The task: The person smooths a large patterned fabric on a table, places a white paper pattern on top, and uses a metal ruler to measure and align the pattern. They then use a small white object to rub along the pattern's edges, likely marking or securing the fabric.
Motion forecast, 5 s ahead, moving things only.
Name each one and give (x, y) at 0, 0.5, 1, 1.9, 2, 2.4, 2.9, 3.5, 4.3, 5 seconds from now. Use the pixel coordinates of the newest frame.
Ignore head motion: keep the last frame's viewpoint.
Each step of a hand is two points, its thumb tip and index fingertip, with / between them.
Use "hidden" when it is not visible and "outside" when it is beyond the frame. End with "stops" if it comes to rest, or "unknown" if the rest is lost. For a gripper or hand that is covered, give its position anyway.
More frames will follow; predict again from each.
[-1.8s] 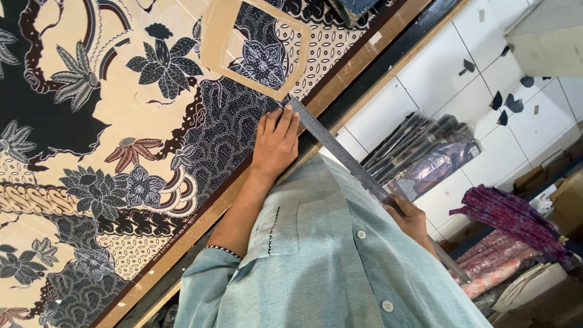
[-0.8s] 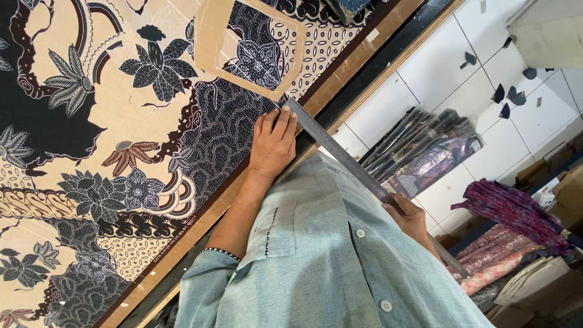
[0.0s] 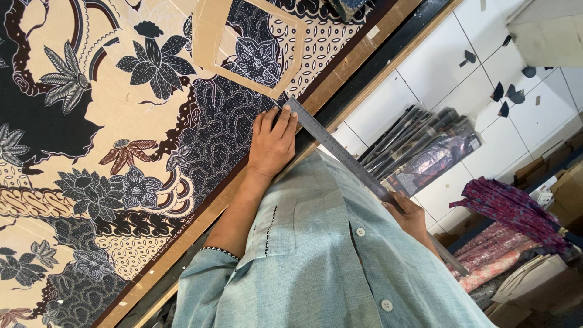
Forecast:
long metal ruler: (379, 190) (372, 193) (342, 124) (220, 178) (163, 149) outside outside outside hidden hidden
dark blue pattern weight with handle: (349, 5) (349, 5) (349, 5) (349, 5) (349, 5) (349, 5) (349, 5) (349, 5) (349, 5) outside
left hand: (293, 129)/(294, 113) (287, 132)/(289, 116) (303, 152)/(304, 133) (181, 251)/(164, 241) (162, 245)/(154, 240) (63, 227)/(86, 236) (64, 183)/(84, 189) (103, 206)/(88, 216) (253, 38)/(222, 3) outside
right hand: (385, 205)/(391, 192) (379, 205)/(385, 193) (365, 165)/(370, 151) (237, 229)/(237, 208) (248, 218)/(260, 201) (276, 186)/(274, 174) (299, 175)/(300, 166) (306, 214)/(306, 206) (410, 166)/(414, 158) outside

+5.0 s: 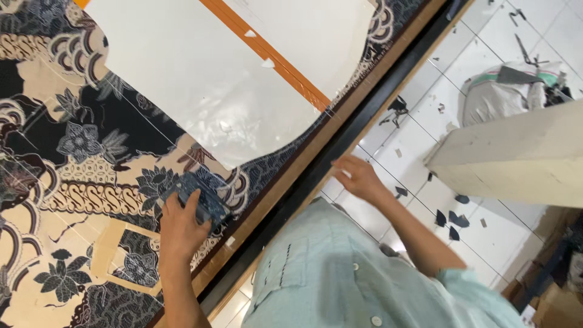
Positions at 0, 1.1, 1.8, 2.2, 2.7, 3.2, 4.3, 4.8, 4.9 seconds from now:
dark blue pattern weight with handle: (200, 200) (224, 20) (220, 28) (221, 34) stops
white tailor's chalk: (268, 64) (268, 64) (268, 64) (268, 64) (268, 64) (268, 64) hidden (287, 44) (287, 43)
left hand: (208, 222)/(196, 189) (227, 55)/(193, 13) (216, 35)/(184, 15) (191, 84)/(179, 71) (194, 77)/(182, 63) (195, 69)/(183, 60) (266, 129)/(262, 118) (294, 173)/(287, 159) (293, 175)/(286, 162)
right hand: (334, 172)/(333, 163) (284, 73)/(294, 70) (291, 56)/(283, 41) outside outside unknown

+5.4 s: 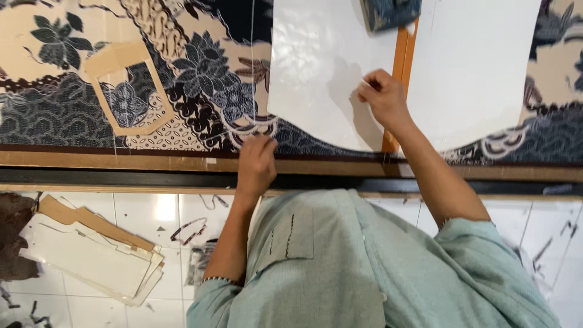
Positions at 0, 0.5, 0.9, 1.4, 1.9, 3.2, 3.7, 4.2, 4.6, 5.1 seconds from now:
white tailor's chalk: (365, 84) (303, 74) outside outside outside (319, 183) (337, 234) (338, 198) hidden hidden
left hand: (269, 154)/(273, 143) (235, 95)/(240, 80) (261, 33)/(264, 10) (266, 24)/(266, 2) (266, 22)/(267, 1) (266, 21)/(266, 6) (246, 73)/(248, 53) (201, 151)/(203, 137) (136, 150)/(134, 138) (131, 153)/(128, 141)
right hand: (361, 88)/(362, 88) (299, 80)/(303, 74) outside outside outside (326, 189)/(327, 186) (341, 234)/(343, 231) (343, 195)/(343, 194) (328, 179)/(331, 190) (325, 177)/(329, 190)

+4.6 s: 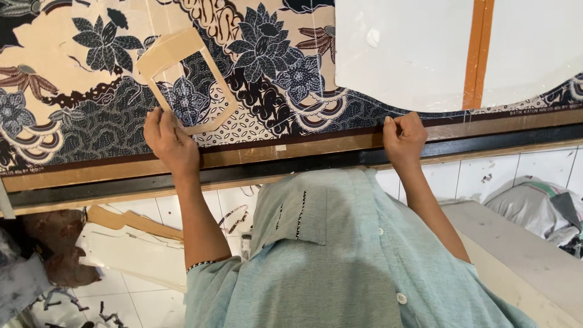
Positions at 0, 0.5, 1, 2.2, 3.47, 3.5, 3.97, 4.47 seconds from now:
white tailor's chalk: hidden hidden hidden (412, 88) outside outside outside outside
left hand: (174, 124)/(170, 111) (169, 129)/(164, 116) (170, 128)/(166, 115) (182, 70)/(177, 55) outside outside outside outside
right hand: (388, 118)/(393, 129) (384, 116)/(391, 130) (385, 110)/(391, 123) (410, 86)/(410, 81) outside outside outside outside

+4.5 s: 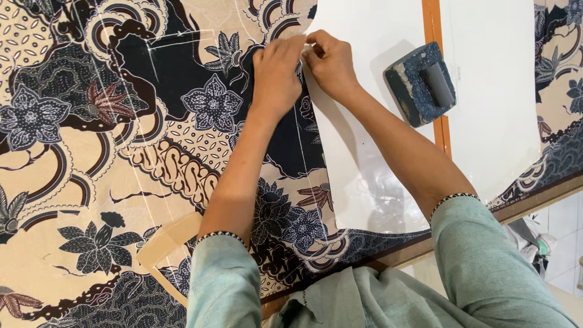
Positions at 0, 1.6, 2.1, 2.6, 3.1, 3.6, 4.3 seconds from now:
white tailor's chalk: (308, 46) (329, 185) (331, 218) (365, 248) (393, 241) (461, 212) (491, 166)
right hand: (306, 52)/(308, 45) (332, 187)/(330, 187) (339, 223)/(337, 224) (366, 251)/(364, 247) (393, 247)/(388, 239) (461, 217)/(456, 210) (495, 169)/(488, 165)

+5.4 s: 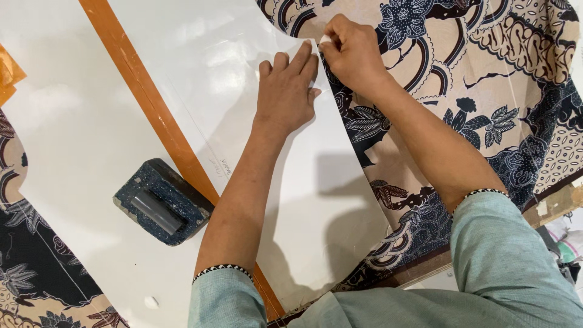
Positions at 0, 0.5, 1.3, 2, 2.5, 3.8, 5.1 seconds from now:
white tailor's chalk: (323, 41) (319, 5) (337, 86) (365, 144) (354, 147) (296, 1) hidden
left hand: (314, 95)/(313, 59) (311, 93)/(310, 56) (324, 110)/(312, 53) (351, 170)/(349, 152) (363, 194)/(351, 149) (294, 47)/(287, 22) (293, 41)/(277, 14)
right hand: (323, 42)/(331, 35) (322, 4)/(329, 14) (338, 87)/(343, 89) (365, 144)/(366, 138) (362, 153)/(362, 151) (300, 2)/outside outside

